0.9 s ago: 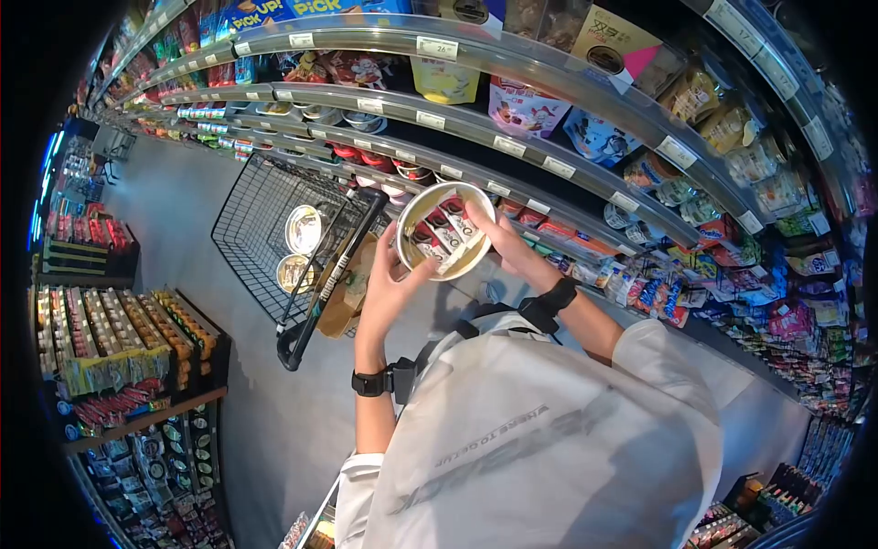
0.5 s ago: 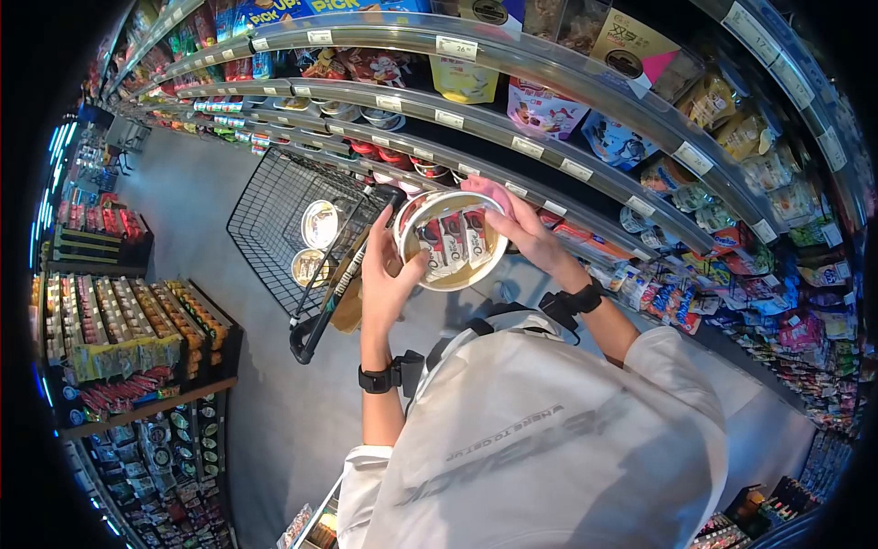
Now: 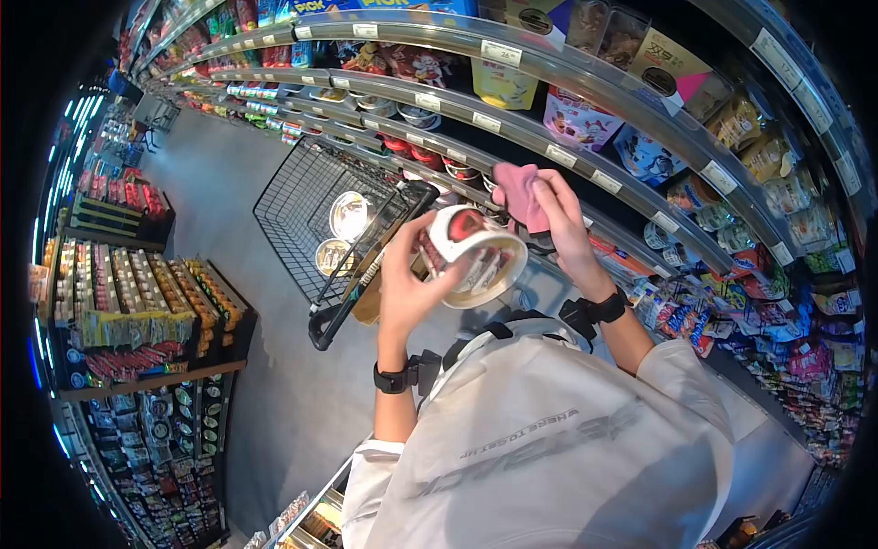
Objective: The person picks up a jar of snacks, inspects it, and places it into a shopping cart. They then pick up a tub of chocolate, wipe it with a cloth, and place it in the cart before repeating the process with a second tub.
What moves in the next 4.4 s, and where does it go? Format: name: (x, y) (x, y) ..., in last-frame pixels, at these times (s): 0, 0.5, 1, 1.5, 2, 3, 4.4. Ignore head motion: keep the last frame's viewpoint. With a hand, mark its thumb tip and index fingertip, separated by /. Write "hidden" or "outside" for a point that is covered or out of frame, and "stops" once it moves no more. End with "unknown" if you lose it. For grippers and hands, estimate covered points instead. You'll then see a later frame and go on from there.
white Dove chocolate tub: (473, 255) (459, 250) (454, 234) (469, 232) (442, 234) (457, 234) (454, 213)
pink cloth: (521, 195) (510, 208) (475, 257) (523, 206) (506, 228) (515, 206) (532, 239)
left hand: (461, 264)/(435, 219) (423, 231)/(415, 211) (420, 219)/(420, 206) (425, 215)/(414, 202) (409, 234)/(439, 218) (422, 227)/(464, 232) (382, 215)/(437, 200)
right hand: (537, 189)/(518, 173) (505, 215)/(494, 199) (481, 255)/(472, 230) (518, 235)/(510, 208) (505, 242)/(497, 205) (508, 215)/(492, 201) (510, 261)/(508, 198)

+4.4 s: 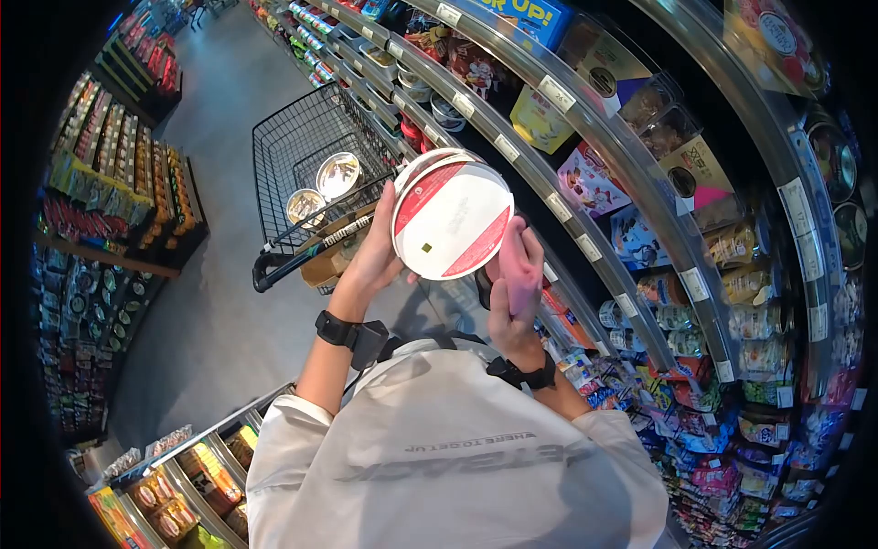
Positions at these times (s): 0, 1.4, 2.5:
white Dove chocolate tub: (451, 214) (450, 157) (293, 171)
pink cloth: (517, 268) (526, 197) (444, 169)
left hand: (386, 185)/(440, 195) (434, 144)/(444, 171) (296, 165)/(288, 169)
right hand: (489, 279)/(511, 222) (524, 200)/(515, 183) (443, 166)/(449, 169)

